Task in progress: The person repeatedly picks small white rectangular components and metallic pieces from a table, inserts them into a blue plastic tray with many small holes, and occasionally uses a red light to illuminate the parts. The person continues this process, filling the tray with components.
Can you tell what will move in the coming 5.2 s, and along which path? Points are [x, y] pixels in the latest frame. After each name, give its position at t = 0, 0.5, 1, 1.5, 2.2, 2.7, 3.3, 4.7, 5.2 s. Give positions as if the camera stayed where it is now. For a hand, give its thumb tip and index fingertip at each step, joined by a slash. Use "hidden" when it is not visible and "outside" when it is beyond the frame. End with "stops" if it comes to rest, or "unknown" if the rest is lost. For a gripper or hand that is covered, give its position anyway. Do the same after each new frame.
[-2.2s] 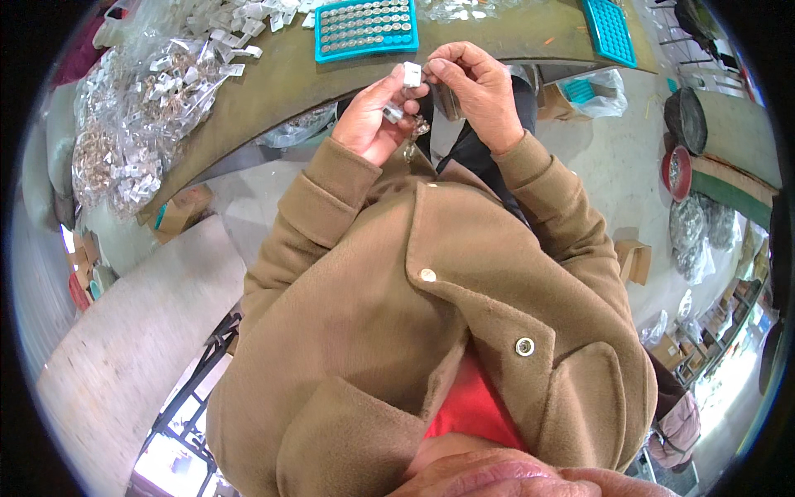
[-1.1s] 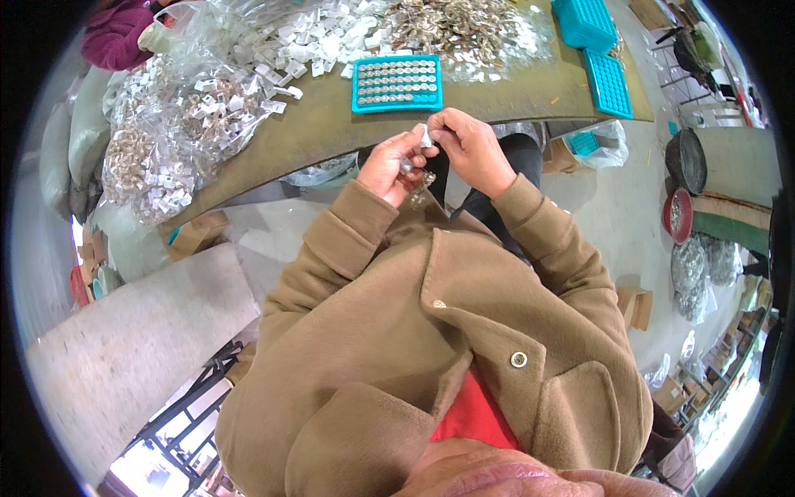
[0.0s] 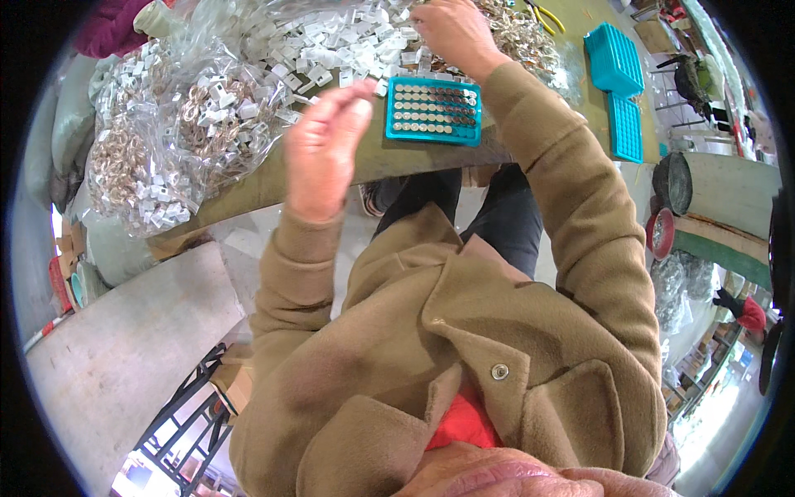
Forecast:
white hinged plastic battery case: hidden hidden hidden hidden [348, 105] [404, 117] [415, 123] [408, 131] [397, 135]
coiled LED wire with circuit board: hidden [416, 61] [412, 138] [422, 152] [427, 158] [441, 168] [444, 187] [424, 159] [438, 169]
left hand: [354, 105]/[361, 84] [399, 88]/[395, 59] [409, 109]/[408, 106] [411, 138]/[414, 133] [348, 119]/[346, 95] [382, 120]/[392, 111] [410, 142]/[411, 118] [410, 141]/[409, 132] [384, 140]/[400, 130]
right hand: [423, 21]/[427, 22] [425, 47]/[412, 43] [415, 92]/[416, 88] [435, 119]/[435, 117] [439, 129]/[441, 133] [430, 131]/[430, 132] [449, 139]/[442, 138] [434, 156]/[432, 145] [436, 154]/[442, 148]

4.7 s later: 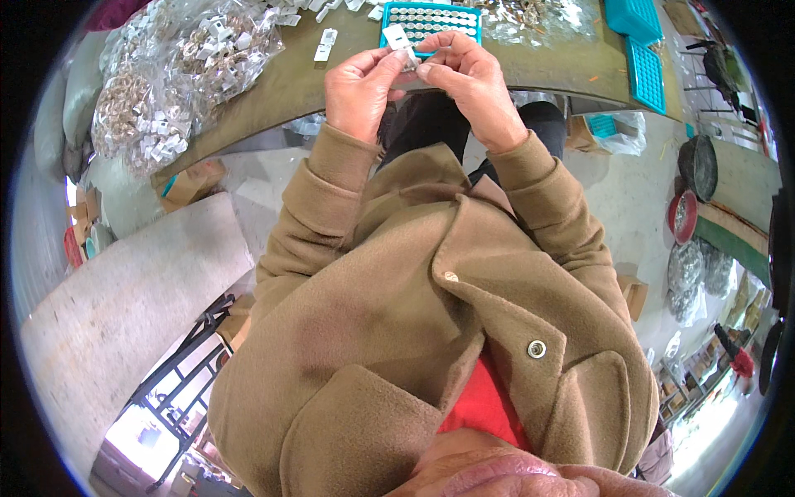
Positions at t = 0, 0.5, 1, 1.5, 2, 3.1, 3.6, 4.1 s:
white hinged plastic battery case: [400, 46] [388, 50] [402, 63] [395, 69] [370, 64] [429, 62] [432, 57] [442, 65]
coiled LED wire with circuit board: [416, 71] [431, 81] [422, 96] [419, 113] [391, 111] [444, 109] [445, 107] [436, 117]
left hand: [401, 53]/[402, 49] [374, 53]/[392, 46] [393, 74]/[405, 71] [392, 79]/[398, 76] [364, 76]/[371, 73] [425, 75]/[432, 72] [430, 72]/[437, 68] [439, 86]/[442, 72]
right hand: [425, 65]/[422, 55] [426, 63]/[433, 57] [483, 52]/[482, 47] [430, 26]/[423, 33] [393, 21]/[385, 28] [475, 41]/[472, 31] [468, 48]/[472, 42] [451, 81]/[456, 72]

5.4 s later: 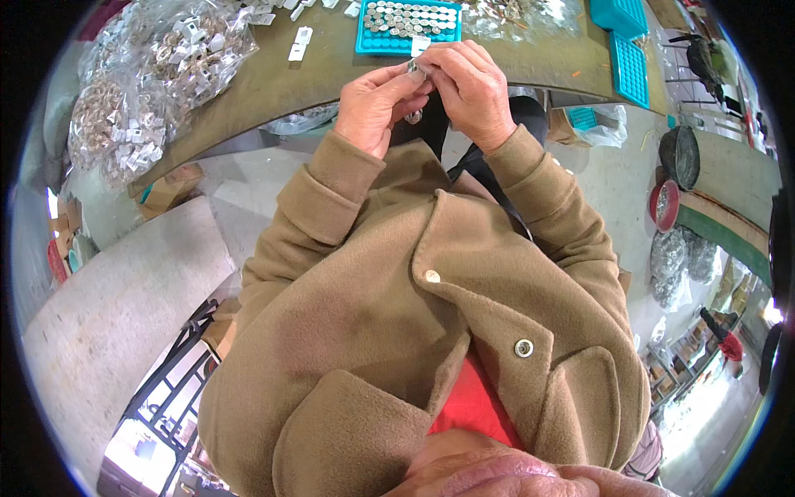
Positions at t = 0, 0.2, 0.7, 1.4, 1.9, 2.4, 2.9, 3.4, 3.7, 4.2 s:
white hinged plastic battery case: [419, 58] [422, 60] [431, 53] [430, 72] [451, 98] [440, 75] [442, 88] [438, 94] stops
coiled LED wire with circuit board: [414, 114] [411, 112] [429, 120] [436, 118] [460, 127] [434, 131] [433, 135] [424, 143] [423, 146] [433, 145]
left hand: [413, 73]/[420, 66] [418, 78]/[419, 62] [417, 76]/[431, 70] [407, 67]/[424, 71] [438, 85]/[445, 96] [433, 77]/[448, 81] [427, 81]/[452, 89] [424, 90]/[446, 97] stops
right hand: [430, 66]/[426, 60] [431, 70]/[432, 62] [428, 56]/[428, 68] [437, 88]/[419, 62] [453, 107]/[447, 80] [482, 65]/[482, 45] [479, 80]/[485, 55] [476, 86]/[478, 64] [478, 84]/[478, 67] [486, 79]/[489, 73]

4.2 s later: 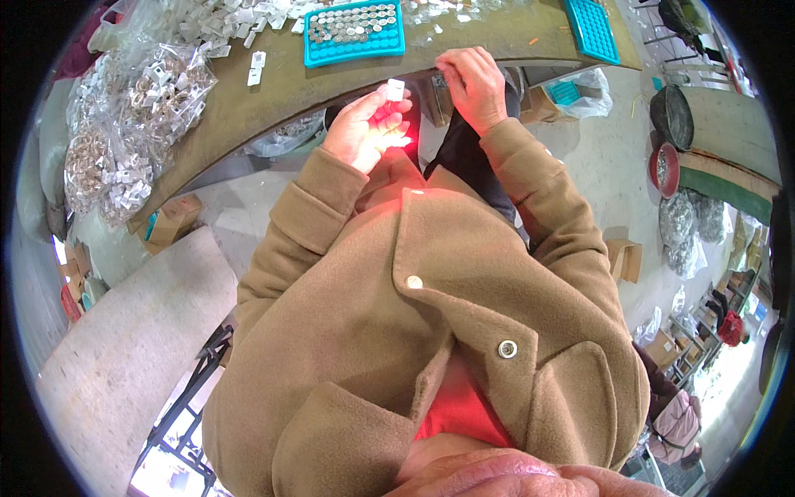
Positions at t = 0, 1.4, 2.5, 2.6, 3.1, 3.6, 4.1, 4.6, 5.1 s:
white hinged plastic battery case: [395, 89] [377, 69] [294, 55] [292, 62] [314, 77] hidden hidden hidden hidden
coiled LED wire with circuit board: [396, 140] [372, 124] [343, 71] [337, 83] [346, 117] [363, 137] [344, 133] hidden hidden
white hinged plastic battery case: [256, 68] [256, 68] [256, 68] [256, 68] [256, 68] [256, 68] [256, 68] [261, 68] [325, 86]
coiled LED wire with circuit board: hidden hidden [296, 12] [301, 28] [341, 69] [351, 83] [359, 75] [360, 90] [386, 101]
left hand: [379, 87]/[401, 91] [376, 70]/[386, 73] [281, 25]/[305, 14] [280, 29]/[300, 20] [317, 41]/[332, 36] [344, 64]/[350, 61] [349, 77]/[351, 74] [262, 77]/[249, 80] [319, 79]/[331, 78]
right hand: [438, 65]/[440, 59] [390, 65]/[390, 62] outside/[292, 2] [321, 10]/[295, 19] [353, 23]/[342, 12] [369, 46]/[366, 30] [367, 51]/[369, 48] [358, 63]/[362, 64] [356, 79]/[359, 72]

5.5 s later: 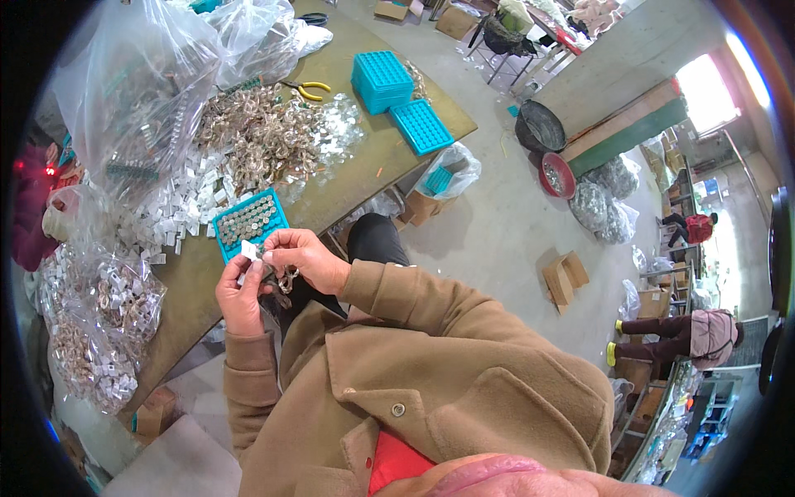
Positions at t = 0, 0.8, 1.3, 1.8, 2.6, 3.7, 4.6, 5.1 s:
white hinged plastic battery case: [250, 253] [245, 240] [239, 242] [237, 238] [238, 260] [243, 263] [241, 254] [247, 255]
left hand: [248, 260]/[251, 251] [252, 258]/[242, 239] [243, 258]/[236, 241] [241, 258]/[235, 241] [239, 263]/[243, 257] [252, 270]/[258, 260] stops
right hand: [268, 257]/[268, 254] [259, 256]/[259, 255] [253, 257]/[251, 253] [251, 257]/[249, 249] [261, 263]/[250, 253] [267, 222]/[266, 219] [258, 240]/[255, 232] [261, 263]/[257, 260]

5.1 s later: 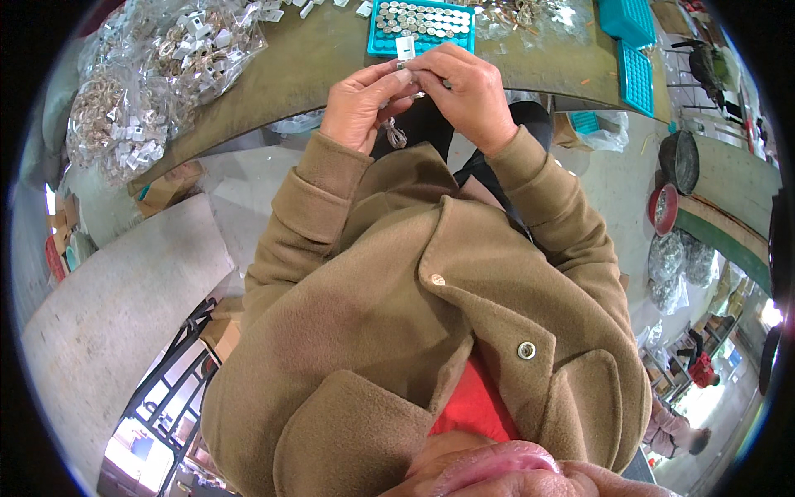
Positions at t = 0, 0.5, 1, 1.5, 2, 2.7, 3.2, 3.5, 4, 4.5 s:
white hinged plastic battery case: [374, 98] [368, 98] [379, 103] [391, 109] [404, 116] [406, 119] [428, 138] [429, 128] stops
coiled LED wire with circuit board: [395, 134] [383, 129] [392, 132] [401, 135] [415, 145] [445, 150] [436, 174] [437, 171] [439, 167] [454, 174]
white hinged plastic battery case: [405, 55] [381, 52] [398, 50] [417, 62] [430, 63] [430, 76] [453, 107] [451, 97] [453, 96] [460, 94]
coiled LED wire with circuit board: [417, 97] [406, 102] [416, 99] [428, 110] [439, 121] [436, 113] [469, 129] [456, 141] [462, 142] [459, 146]
left hand: [401, 73]/[407, 66] [376, 60]/[388, 64] [396, 68]/[405, 64] [417, 81]/[415, 63] [416, 78]/[430, 75] [411, 72]/[428, 78] [445, 103]/[459, 110] [445, 91]/[461, 98] [441, 90]/[460, 99] [443, 85]/[460, 95]
right hand: [420, 73]/[417, 66] [414, 35]/[416, 30] [412, 58]/[413, 48] [429, 70]/[427, 60] [432, 65]/[430, 76] [433, 93]/[420, 66] [470, 114]/[471, 87] [485, 91]/[494, 65] [501, 85]/[504, 77] [477, 89]/[473, 87]

